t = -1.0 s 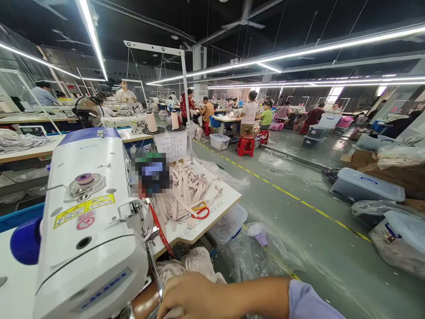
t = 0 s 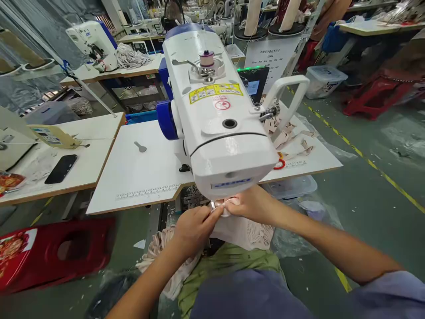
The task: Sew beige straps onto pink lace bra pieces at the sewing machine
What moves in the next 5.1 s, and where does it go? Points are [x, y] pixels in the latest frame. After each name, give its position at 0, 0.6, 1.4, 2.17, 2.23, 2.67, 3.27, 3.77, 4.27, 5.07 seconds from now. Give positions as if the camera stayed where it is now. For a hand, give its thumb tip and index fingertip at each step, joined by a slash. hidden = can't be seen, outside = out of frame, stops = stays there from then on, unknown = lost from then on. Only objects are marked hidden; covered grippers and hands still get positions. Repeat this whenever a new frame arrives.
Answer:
pink lace bra: [240, 230] [230, 226] [254, 221] [263, 222] [263, 222] [261, 223] [241, 218] [210, 271] [215, 239] [224, 242]
left hand: [209, 215]/[221, 207] [206, 210]/[220, 207] [221, 211]/[226, 200] [216, 218]/[224, 200] [217, 217]/[224, 200] [216, 220]/[222, 202] [213, 212]/[214, 215] [190, 242]/[200, 245] [205, 229]/[202, 234] [217, 224]/[219, 233]
right hand: [231, 202]/[234, 211] [230, 207]/[224, 203] [231, 192]/[220, 188] [230, 192]/[220, 186] [230, 193]/[221, 185] [230, 192]/[221, 184] [237, 201]/[234, 203] [206, 261]/[207, 264] [215, 227]/[217, 224] [222, 225]/[217, 221]

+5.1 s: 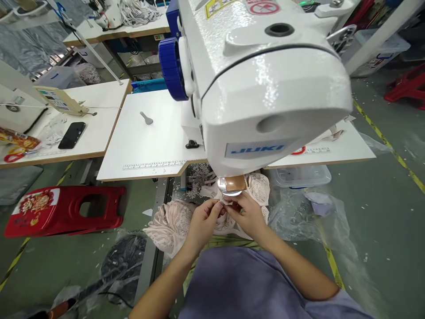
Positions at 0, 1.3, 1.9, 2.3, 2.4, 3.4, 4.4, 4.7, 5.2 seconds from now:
pink lace bra: [228, 220] [254, 227] [227, 226] [228, 225] [227, 225] [227, 223] [253, 224] [255, 205] [252, 199]
red and yellow scissors: [297, 152] [323, 187] [247, 220] [243, 218] [245, 219] [254, 222] [292, 153] stops
left hand: [223, 202]/[224, 211] [231, 201]/[228, 201] [224, 201]/[227, 205] [224, 206]/[226, 213] [221, 205]/[224, 212] [217, 198]/[219, 206] [253, 207]/[247, 222] [235, 193]/[236, 189] [229, 187]/[227, 182]
right hand: [227, 204]/[222, 199] [333, 194]/[329, 180] [257, 229]/[249, 217] [250, 225]/[242, 213] [252, 225]/[242, 214] [261, 227]/[250, 217] [261, 203]/[242, 204] [247, 171]/[251, 173] [237, 161]/[238, 163]

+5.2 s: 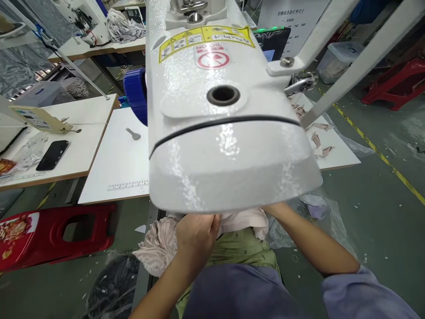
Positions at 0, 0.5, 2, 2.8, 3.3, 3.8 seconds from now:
pink lace bra: [242, 222] [243, 226] [246, 215] [242, 254] [237, 265] [239, 274]
left hand: [217, 210]/[216, 202] [216, 211]/[216, 203] [220, 218]/[222, 213] [226, 244]/[225, 240] [218, 252]/[222, 246] [217, 279]/[221, 280]

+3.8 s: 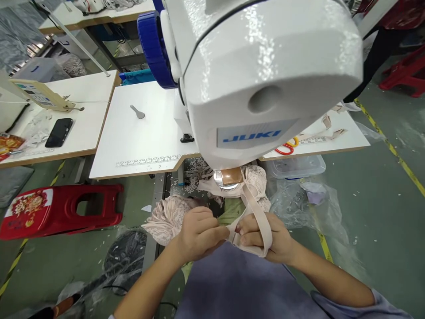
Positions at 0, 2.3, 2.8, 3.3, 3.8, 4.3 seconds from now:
pink lace bra: [244, 232] [253, 203] [240, 212] [248, 228] [250, 229] [240, 238]
beige strap: hidden hidden hidden hidden [295, 95] [258, 200]
right hand: [241, 247]/[238, 245] [260, 220]/[254, 205] [270, 222]/[272, 217] [253, 227]/[245, 215] [290, 97]/[281, 112] [259, 220]/[252, 223]

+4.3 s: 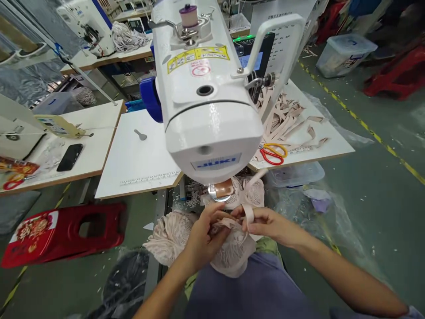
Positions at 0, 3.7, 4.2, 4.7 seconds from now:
pink lace bra: [232, 248] [227, 222] [229, 223] [238, 208]
left hand: [227, 228]/[225, 206] [220, 194]/[227, 190] [220, 198]/[225, 192] [217, 198]/[222, 198]

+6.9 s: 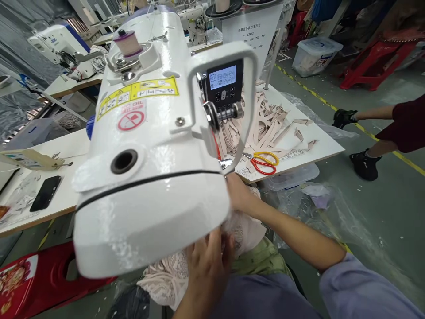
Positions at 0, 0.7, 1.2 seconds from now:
pink lace bra: [242, 230] [224, 237] [225, 237]
left hand: [225, 234]/[218, 215] [211, 231]/[195, 218] [215, 235]/[194, 216]
right hand: [212, 187]/[208, 186] [220, 214]/[225, 208] [221, 217]/[226, 210]

